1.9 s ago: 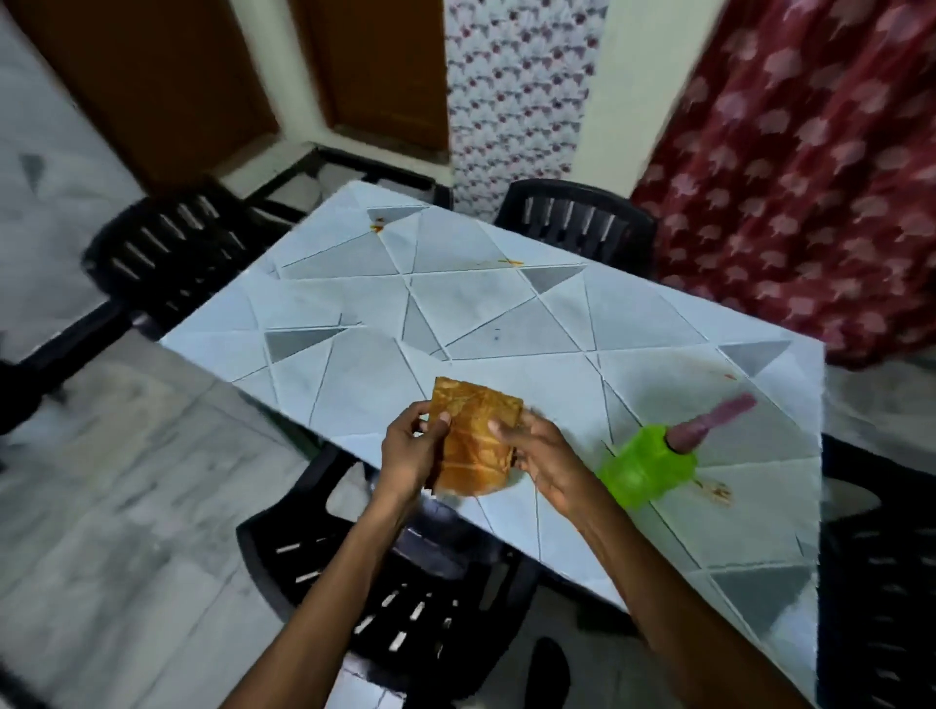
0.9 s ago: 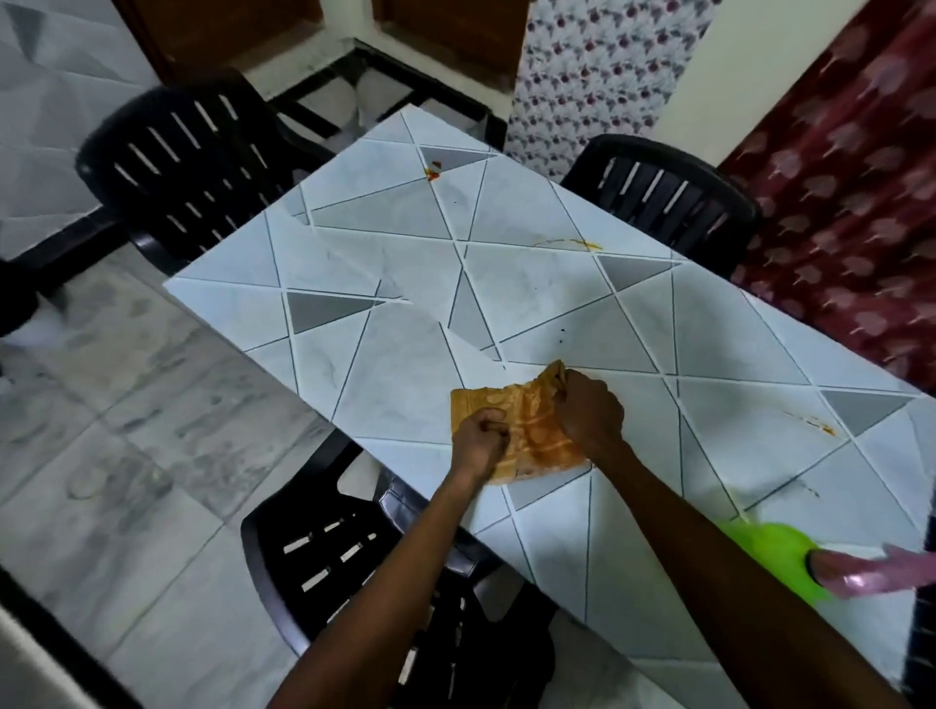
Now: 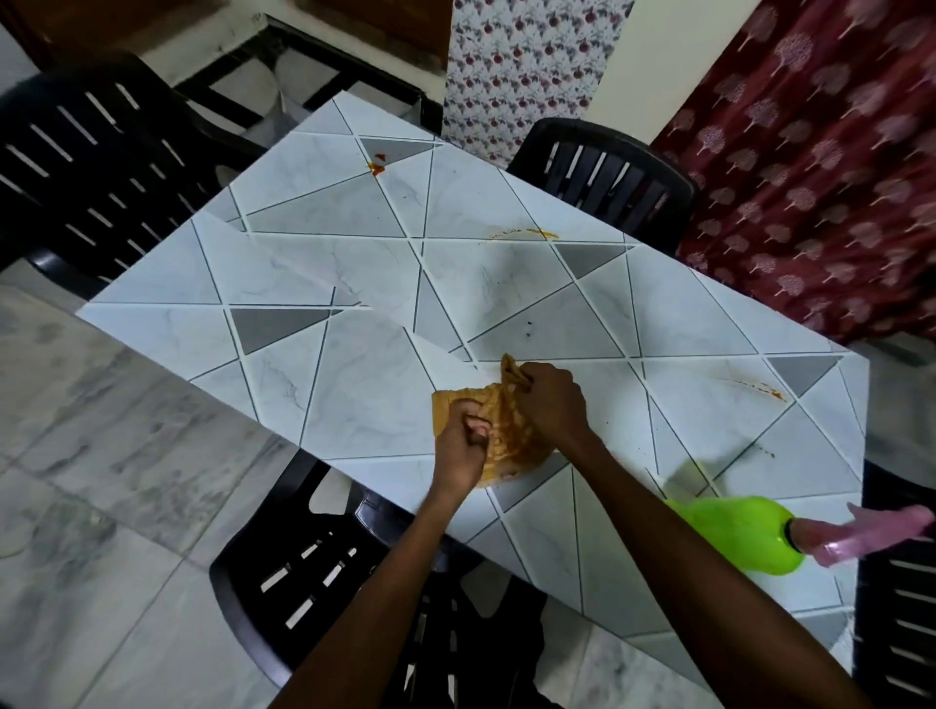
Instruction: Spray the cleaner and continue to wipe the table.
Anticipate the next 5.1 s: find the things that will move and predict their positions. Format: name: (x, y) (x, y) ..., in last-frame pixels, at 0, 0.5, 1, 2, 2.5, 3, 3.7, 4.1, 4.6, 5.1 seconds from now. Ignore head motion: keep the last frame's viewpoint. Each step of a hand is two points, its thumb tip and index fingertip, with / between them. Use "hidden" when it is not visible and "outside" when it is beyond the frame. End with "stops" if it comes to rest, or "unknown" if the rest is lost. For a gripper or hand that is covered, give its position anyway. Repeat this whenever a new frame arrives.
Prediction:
folded yellow-brown cloth: (497, 424) (462, 433) stops
green spray bottle with pink nozzle: (749, 532) (749, 532) (749, 532) (795, 540) (823, 500) (711, 435) (734, 539) (868, 684) outside outside
left hand: (476, 440)/(482, 415) (427, 430)/(426, 414) (628, 551)/(605, 495) (672, 491)/(638, 447) (699, 426)/(674, 382) (632, 396)/(594, 354) (655, 433)/(602, 388) (735, 540)/(680, 477) (649, 585)/(589, 525) (552, 587)/(497, 516)
right hand: (512, 383)/(517, 388) (493, 444)/(484, 434) (736, 559)/(785, 596) (854, 449)/(837, 423) (894, 438)/(905, 415) (750, 359)/(743, 329) (753, 445)/(734, 415) (907, 591)/(903, 545) (840, 627)/(808, 581) (661, 602)/(631, 553)

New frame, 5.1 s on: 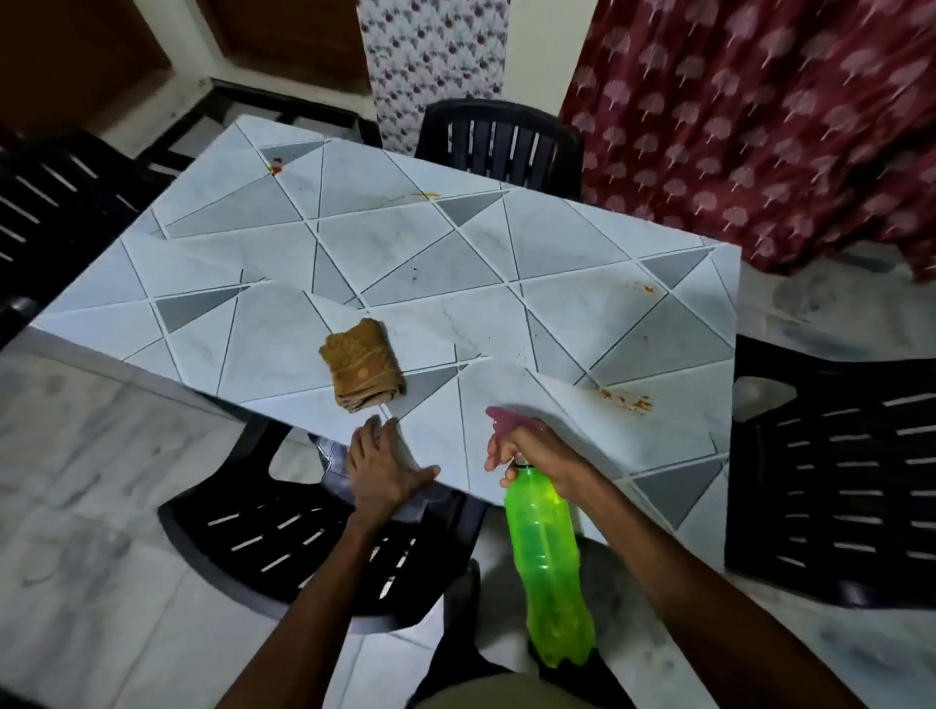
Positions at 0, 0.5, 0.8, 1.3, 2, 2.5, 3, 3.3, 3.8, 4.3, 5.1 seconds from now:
folded yellow-brown cloth: (361, 365) (361, 365) (361, 365) (361, 365) (378, 362) (377, 370) (378, 373) (378, 365) (546, 324) (697, 278) (705, 238)
green spray bottle with pink nozzle: (544, 544) (627, 662) outside (722, 671) (426, 275) (265, 225) (282, 252) stops
left hand: (441, 470)/(393, 423) (477, 493)/(446, 423) (560, 522)/(532, 444) (582, 518)/(541, 453) (365, 359)/(350, 350) (362, 346)/(348, 327) (359, 339)/(343, 329) (363, 330)/(354, 321) (545, 269)/(527, 269) (685, 244)/(685, 236) (620, 259)/(611, 222)
right hand: (506, 446)/(485, 417) (567, 543)/(552, 512) (699, 576)/(688, 553) (713, 569)/(686, 516) (385, 187)/(380, 145) (201, 153)/(205, 134) (262, 237)/(269, 180) (394, 334)/(378, 320) (561, 288)/(553, 291) (716, 262)/(743, 261) (677, 228)/(686, 220)

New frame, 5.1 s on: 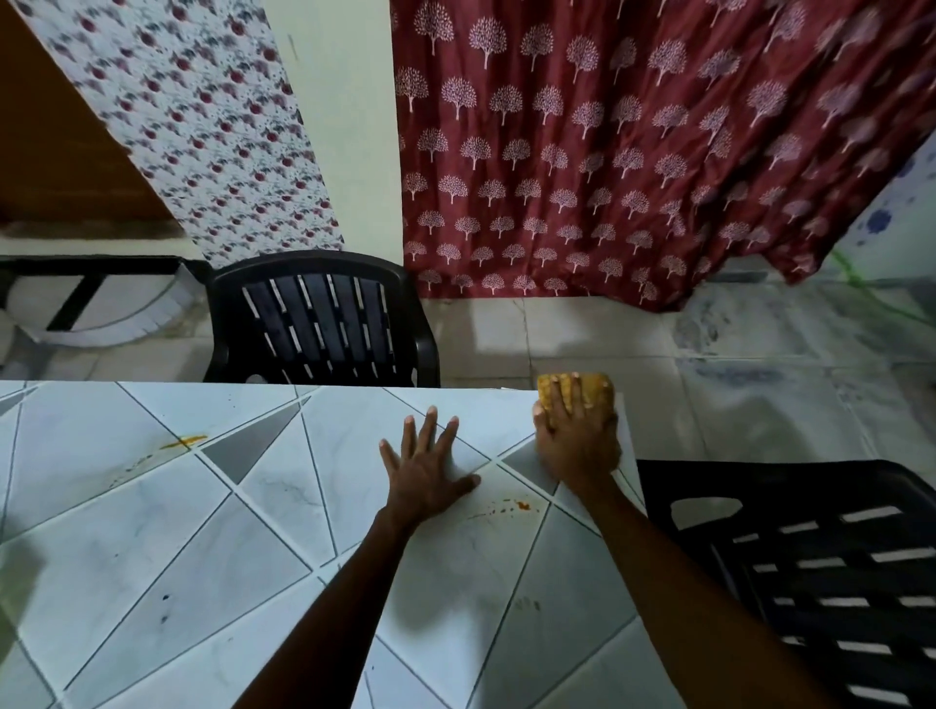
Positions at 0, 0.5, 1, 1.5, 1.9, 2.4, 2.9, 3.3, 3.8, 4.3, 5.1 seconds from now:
folded yellow-brown cloth: (575, 405) (588, 418) (504, 420) (406, 433) (253, 514) (216, 581) (414, 512) (606, 606) (617, 564) (630, 617) (494, 562)
left hand: (476, 473)/(452, 416) (427, 462)/(409, 423) (341, 471)/(317, 438) (263, 492)/(238, 462) (187, 547)/(171, 515) (146, 597)/(161, 576) (334, 537)/(330, 494) (470, 560)/(451, 507) (508, 621)/(485, 571) outside/(448, 656) (338, 708)/(327, 647)
right hand: (535, 414)/(545, 387) (567, 429)/(574, 397) (491, 435)/(510, 399) (413, 451)/(422, 413) (299, 544)/(270, 517) (262, 617)/(234, 571) (431, 546)/(431, 497) (577, 633)/(601, 575) (577, 575)/(587, 516) (583, 640)/(598, 571) (460, 575)/(493, 518)

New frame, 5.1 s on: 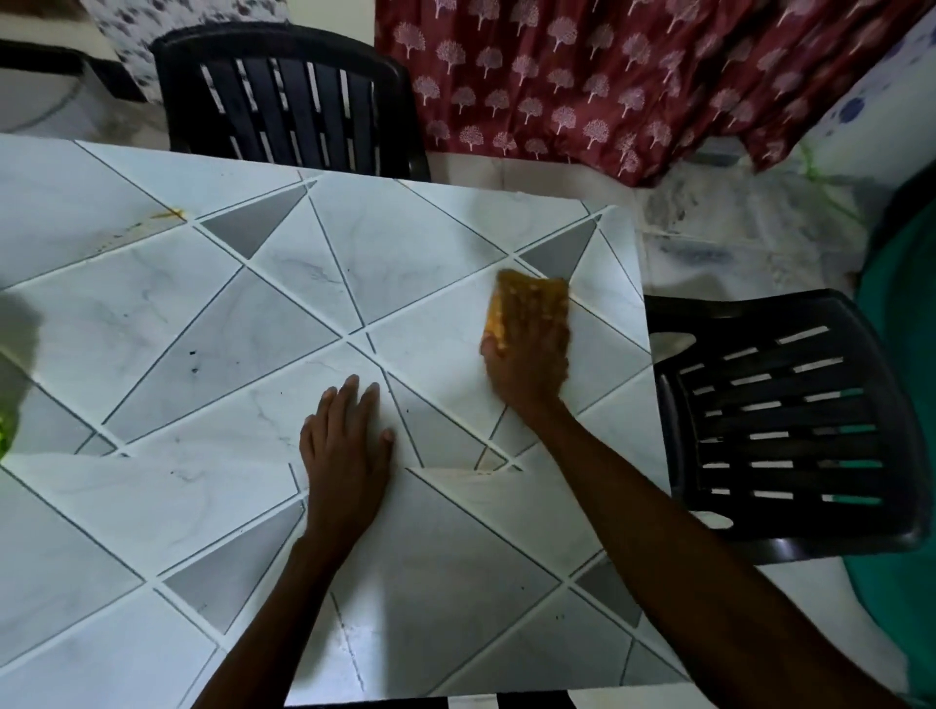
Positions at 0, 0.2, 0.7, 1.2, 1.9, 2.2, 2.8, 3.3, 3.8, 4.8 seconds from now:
folded yellow-brown cloth: (528, 314) (381, 393) (428, 268) (383, 429) (524, 435) (593, 551) (633, 489) (568, 590) (473, 578) (142, 631)
left hand: (384, 432)/(367, 392) (291, 423)/(271, 392) (240, 449)/(218, 420) (157, 508)/(139, 477) (297, 483)/(273, 451) (427, 516)/(410, 480) (495, 608)/(467, 560) (376, 629)/(369, 580) (133, 675)/(139, 620) outside/(51, 644)
right hand: (484, 343)/(512, 301) (370, 448)/(355, 391) (384, 297)/(404, 249) (392, 491)/(358, 442) (485, 473)/(506, 421) (559, 586)/(588, 529) (597, 533)/(619, 483) (511, 636)/(540, 575) (444, 605)/(465, 546) (126, 705)/(116, 625)

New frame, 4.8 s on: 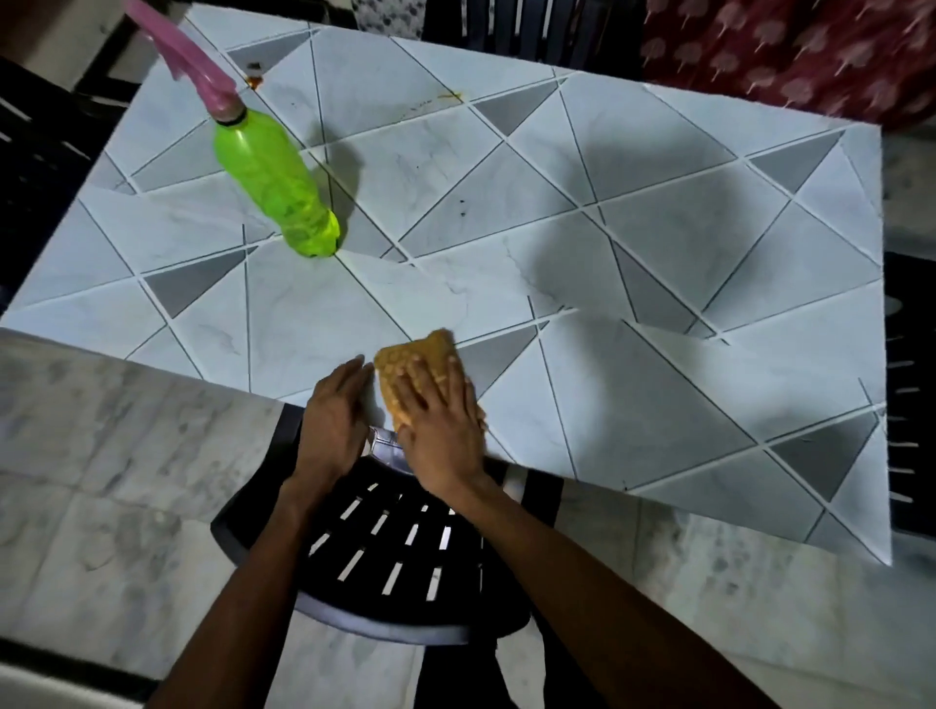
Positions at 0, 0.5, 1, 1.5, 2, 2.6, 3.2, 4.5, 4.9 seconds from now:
folded yellow-brown cloth: (424, 380) (511, 257) (522, 379) (375, 411) (395, 317) (469, 355) (505, 392) (528, 391) (528, 391)
green spray bottle with pink nozzle: (266, 168) (266, 168) (266, 168) (266, 168) (297, 182) (324, 189) (426, 267) (360, 215) (285, 192)
left hand: (358, 410)/(367, 373) (304, 351)/(319, 348) (264, 351)/(296, 329) (233, 324)/(248, 320) (254, 228)/(246, 153) (291, 211)/(283, 147) (401, 303)/(406, 221) (283, 171)/(296, 123) (213, 156)/(212, 108)
right hand: (410, 425)/(409, 371) (445, 269)/(474, 251) (449, 389)/(479, 361) (328, 408)/(327, 389) (308, 314)/(336, 297) (390, 351)/(420, 331) (477, 307)/(497, 301) (383, 103)/(400, 82) (280, 60)/(288, 68)

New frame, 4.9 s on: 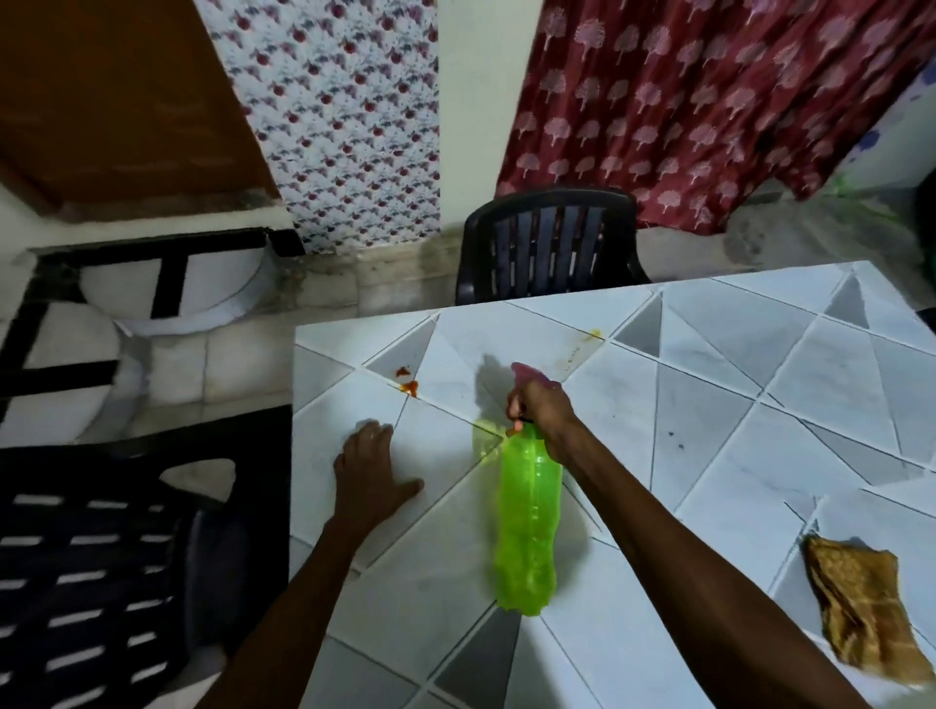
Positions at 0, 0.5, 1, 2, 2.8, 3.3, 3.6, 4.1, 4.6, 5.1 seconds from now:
green spray bottle with pink nozzle: (529, 500) (432, 571) (581, 642) outside outside outside outside outside outside outside
left hand: (422, 487)/(386, 433) (367, 528)/(307, 483) (440, 550)/(386, 490) outside/(465, 692) outside outside/(596, 666) outside/(668, 621) (804, 687)/(737, 586) (808, 660)/(737, 566) (817, 665)/(774, 547)
right hand: (515, 388)/(502, 385) (377, 467)/(355, 448) (519, 511)/(500, 501) outside outside outside outside outside outside outside

